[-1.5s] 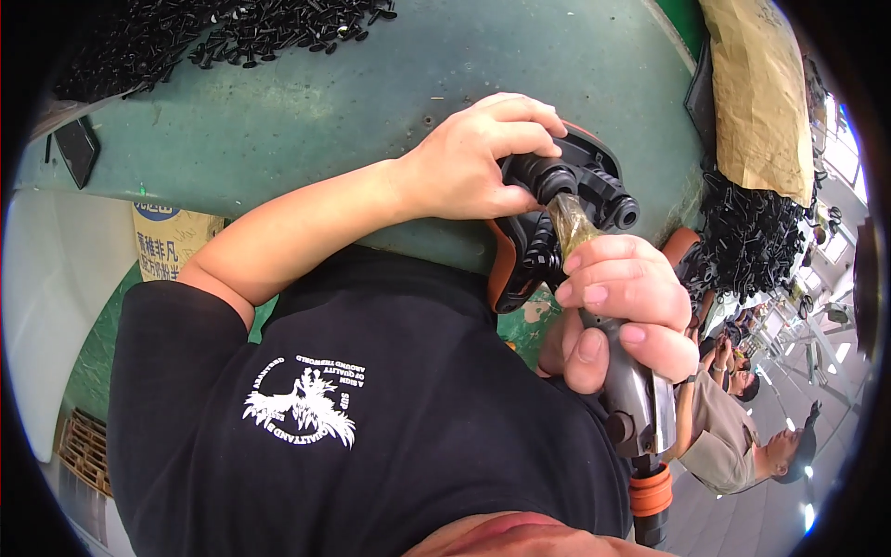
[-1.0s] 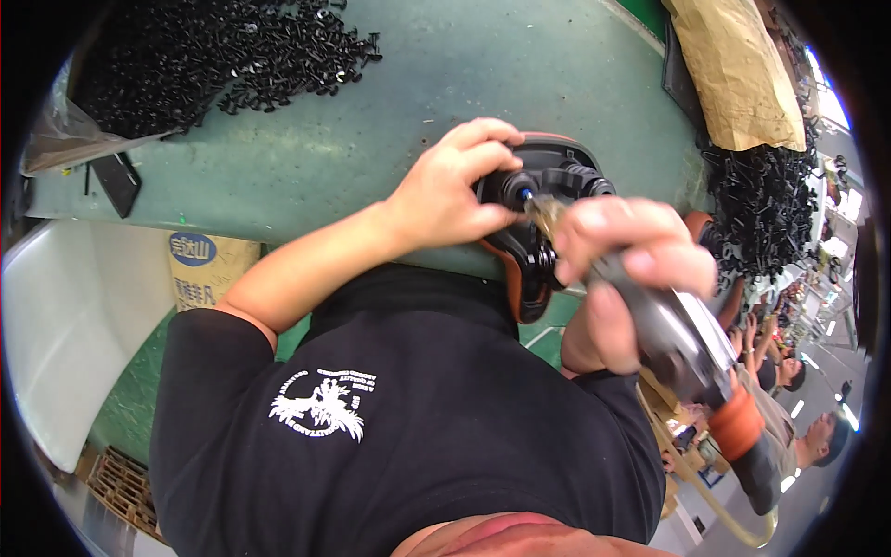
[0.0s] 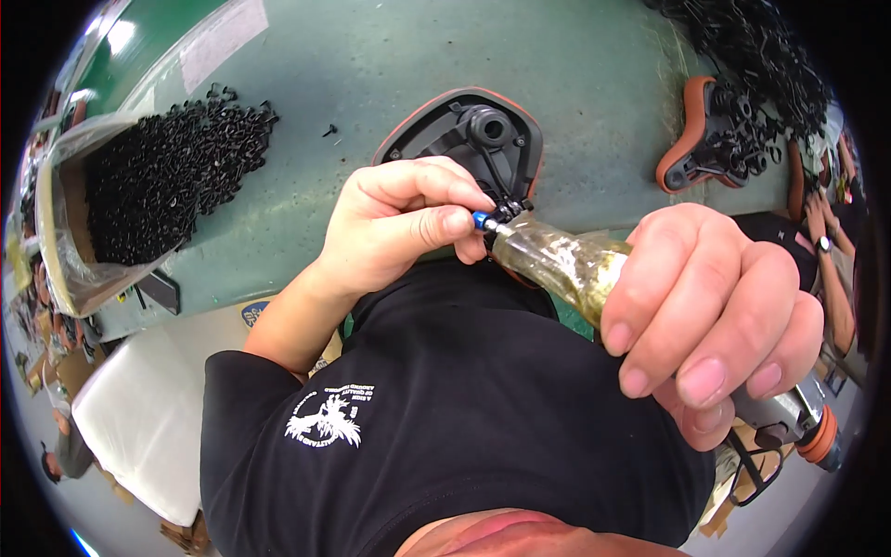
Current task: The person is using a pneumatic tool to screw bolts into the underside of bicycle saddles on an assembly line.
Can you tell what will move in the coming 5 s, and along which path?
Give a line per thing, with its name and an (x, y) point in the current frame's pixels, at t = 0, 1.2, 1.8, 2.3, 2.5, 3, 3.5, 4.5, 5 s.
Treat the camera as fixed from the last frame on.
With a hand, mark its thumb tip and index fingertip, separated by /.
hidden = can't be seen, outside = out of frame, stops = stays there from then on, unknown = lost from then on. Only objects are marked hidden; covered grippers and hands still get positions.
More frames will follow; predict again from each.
pneumatic screwdriver: (696, 341) (658, 228) (633, 149) (714, 191) (683, 157) (553, 221) (679, 331) (704, 313) (694, 284)
brown and black bicycle saddle: (466, 160) (475, 186) (452, 189) (200, 9) (146, 29) stops
brown and black bicycle saddle: (706, 136) (706, 136) (706, 136) (706, 136) (671, 87) (456, 133) (447, 141) (463, 138) (454, 136)
small black bolt: (468, 219) (503, 118) hidden hidden hidden hidden hidden hidden hidden
small black bolt: hidden hidden hidden hidden hidden (305, 142) (400, 178) (459, 163) (429, 142)
left hand: (457, 224)/(480, 202) (477, 152)/(476, 117) (479, 148)/(469, 115) (175, 56)/(170, 58) (290, 132)/(277, 112) (307, 152)/(300, 142) (370, 173)/(373, 159) (427, 127)/(391, 87) (426, 140)/(383, 73)
right hand: (679, 415)/(751, 398) (568, 187)/(614, 145) (536, 124)/(552, 61) (684, 172)/(696, 162) (653, 147)/(665, 135) (525, 268)/(518, 238) (683, 388)/(743, 307) (680, 338)/(745, 291) (678, 296)/(782, 190)

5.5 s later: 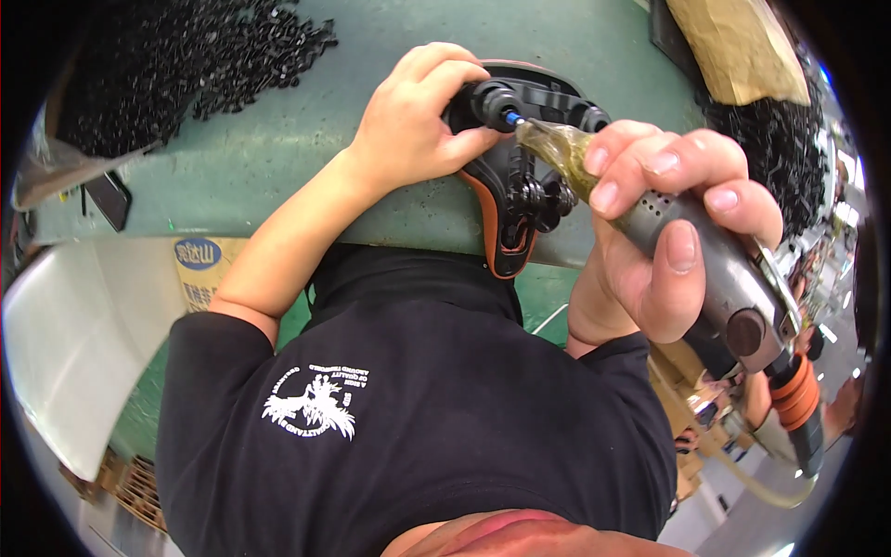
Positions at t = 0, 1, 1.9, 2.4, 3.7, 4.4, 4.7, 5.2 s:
pneumatic screwdriver: (692, 255) (594, 131) (733, 342) (754, 368) (685, 216) (679, 309) (641, 272) (585, 256)
brown and black bicycle saddle: (518, 146) (501, 160) (535, 163) (535, 163) (504, 202) hidden hidden hidden
brown and black bicycle saddle: (740, 262) (740, 262) (740, 262) (740, 262) hidden (665, 212) (658, 199) (524, 149)
small black bolt: hidden hidden (528, 161) (563, 220) hidden hidden hidden hidden
left hand: (482, 123)/(477, 73) (490, 128)/(484, 89) (496, 156)/(512, 152) (561, 246)/(572, 216) (531, 164)/(545, 141) outside (310, 69)/(297, 57) (309, 57)/(305, 56)
right hand: (676, 243)/(740, 198) (493, 97)/(506, 31) (720, 391)/(780, 365) (723, 391)/(781, 374) (618, 160)/(657, 152) (654, 278)/(668, 275) (617, 258)/(628, 247) (546, 277)/(551, 250)

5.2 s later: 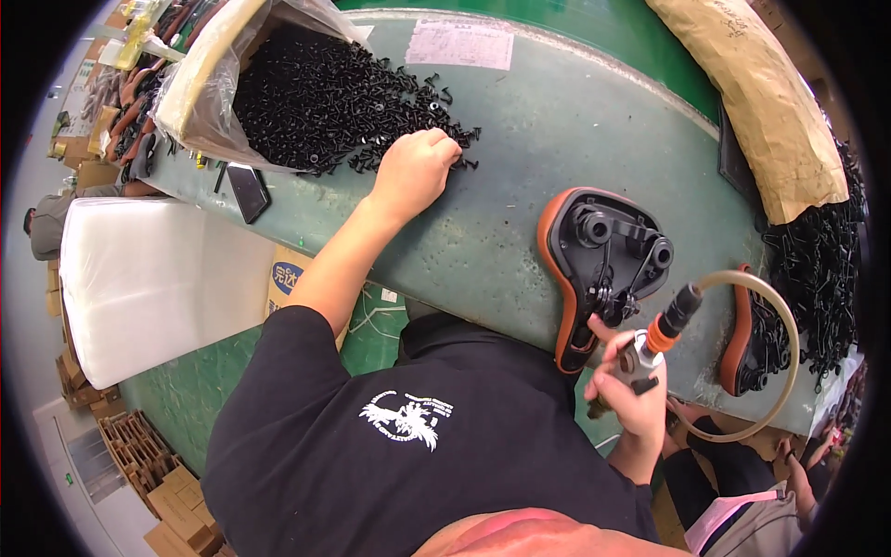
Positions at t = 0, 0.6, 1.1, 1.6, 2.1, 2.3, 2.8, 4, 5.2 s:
pneumatic screwdriver: (635, 362) (718, 403) (733, 400) (719, 339) (656, 292) (640, 281) (685, 353) (748, 436) (739, 357)
brown and black bicycle saddle: (601, 267) (603, 259) (603, 259) (595, 268) (599, 269) (599, 274) (599, 276) (599, 276) (600, 303)
small black bolt: hidden (553, 249) (579, 304) (640, 243) hidden hidden hidden hidden hidden
small black bolt: hidden hidden hidden hidden hidden hidden hidden (611, 319) (697, 280)
left hand: (453, 156)/(450, 154) (540, 237)/(564, 234) (572, 308)/(590, 304) (577, 237)/(587, 200) (584, 247)/(584, 213) (589, 248)/(586, 214) (538, 223)/(534, 195) (603, 327)/(626, 318) (620, 275)/(651, 253)
right hand: (599, 376)/(608, 353) (711, 429)/(748, 393) (715, 416)/(759, 377) (692, 324)/(736, 295) (629, 268)/(657, 234) (609, 247)/(627, 235) (679, 365)/(714, 321) (720, 466)/(767, 437) (715, 327)/(746, 304)

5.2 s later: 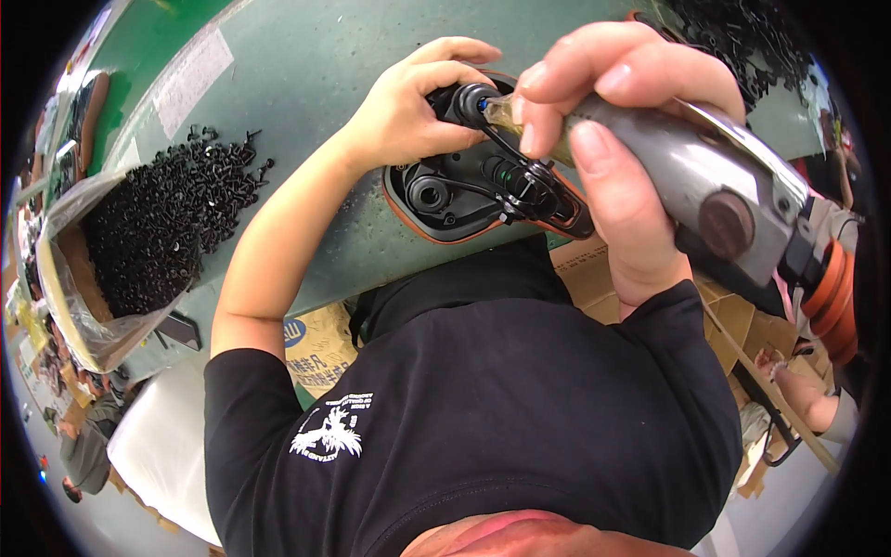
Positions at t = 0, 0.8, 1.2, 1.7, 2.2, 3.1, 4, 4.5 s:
pneumatic screwdriver: (668, 174) (583, 151) (593, 119) (576, 50) (714, 124) (675, 45) (721, 226) (702, 394)
brown and black bicycle saddle: (476, 174) (478, 179) (478, 179) (483, 174) (360, 57) hidden hidden hidden
brown and black bicycle saddle: (687, 69) (687, 69) (687, 69) (687, 69) (687, 69) (708, 98) (649, 357) (649, 357)
small black bolt: hidden hidden hidden hidden hidden (266, 153) (340, 189) (400, 222)
left hand: (475, 128)/(487, 81) (484, 126)/(480, 87) (483, 126)/(479, 91) (482, 124)/(479, 83) (309, 33)/(302, 2) (261, 155)/(253, 152) (324, 192)/(342, 171) (391, 217)/(419, 214)
right hand: (583, 144)/(615, 67) (564, 141)/(599, 84) (511, 90)/(543, 37) (500, 48)/outside (673, 101)/(687, 83) (656, 22)/(662, 26) (645, 278)/(678, 213) (602, 419)/(683, 364)

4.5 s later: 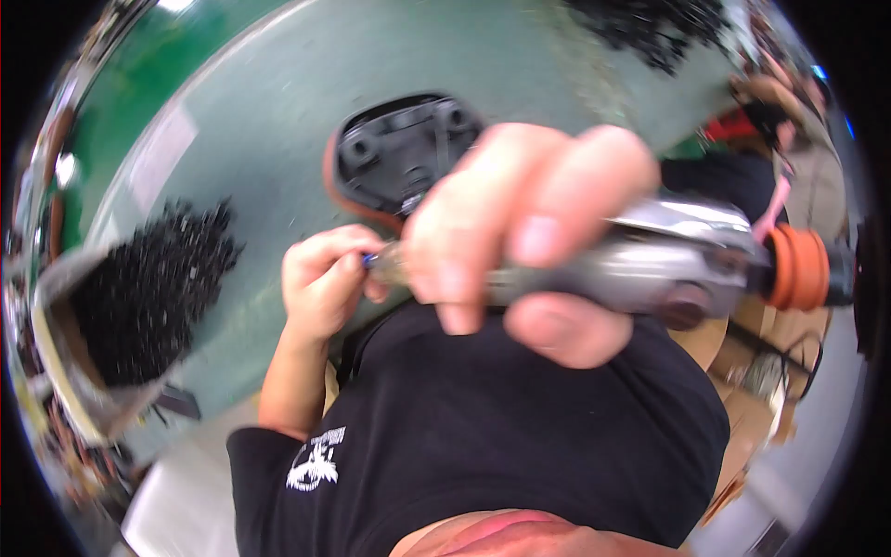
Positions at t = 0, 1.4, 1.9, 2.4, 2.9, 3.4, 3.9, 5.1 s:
pneumatic screwdriver: (599, 267) (345, 230) (338, 147) (412, 223) (538, 189) (627, 223) (651, 191) (456, 101)
brown and black bicycle saddle: (404, 153) (395, 190) (404, 194) (400, 193) (400, 193) (400, 193) (400, 193) (370, 212)
small black bolt: (361, 259) (269, 197) hidden hidden hidden hidden hidden hidden
small black bolt: hidden hidden hidden hidden (227, 193) (397, 226) (449, 129) hidden
left hand: (351, 256)/(375, 249) (374, 167)/(353, 135) (375, 165)/(357, 136) (283, 222)/(260, 214) (234, 187)/(217, 190) (397, 244)/(408, 206) (418, 213)/(402, 127) (409, 166)/(393, 133)
right hand: (533, 328)/(550, 238) (336, 224)/(312, 182) (308, 155)/(299, 126) (426, 234)/(372, 171) (502, 205)/(491, 144) (675, 294)/(722, 236) (639, 262)/(692, 163) (402, 115)/(391, 84)

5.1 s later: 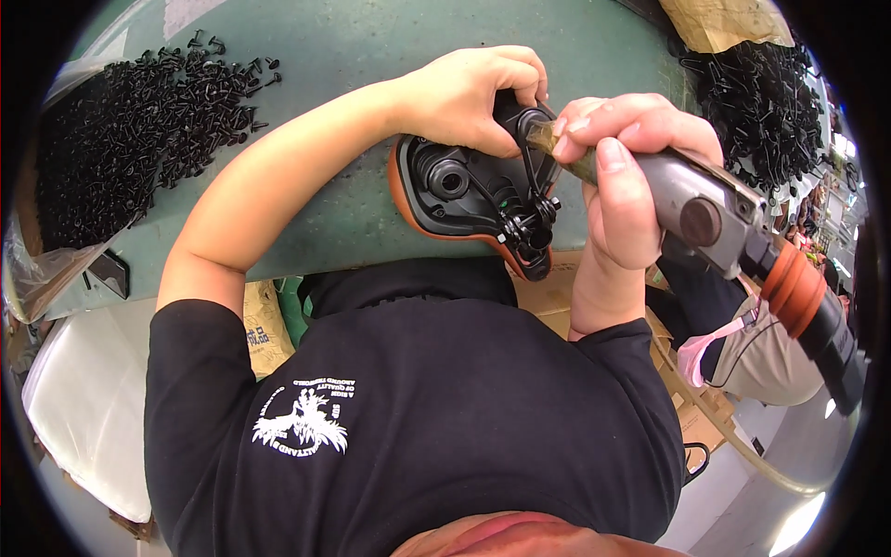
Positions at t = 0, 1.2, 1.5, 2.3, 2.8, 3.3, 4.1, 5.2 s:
pneumatic screwdriver: (668, 192) (626, 92) (621, 102) (613, 121) (607, 115) (616, 113) (618, 116) (616, 127)
left hand: (508, 146)/(515, 107) (275, 126)/(249, 97) (283, 91)/(251, 63) (287, 79)/(257, 61) (283, 80)/(254, 62) unknown
right hand: (602, 142)/(633, 122) (573, 71)/(589, 47) (571, 82)/(596, 58) (568, 98)/(588, 76) (555, 99)/(580, 77) (573, 96)/(593, 70) (572, 98)/(598, 76) (565, 106)/(593, 85)

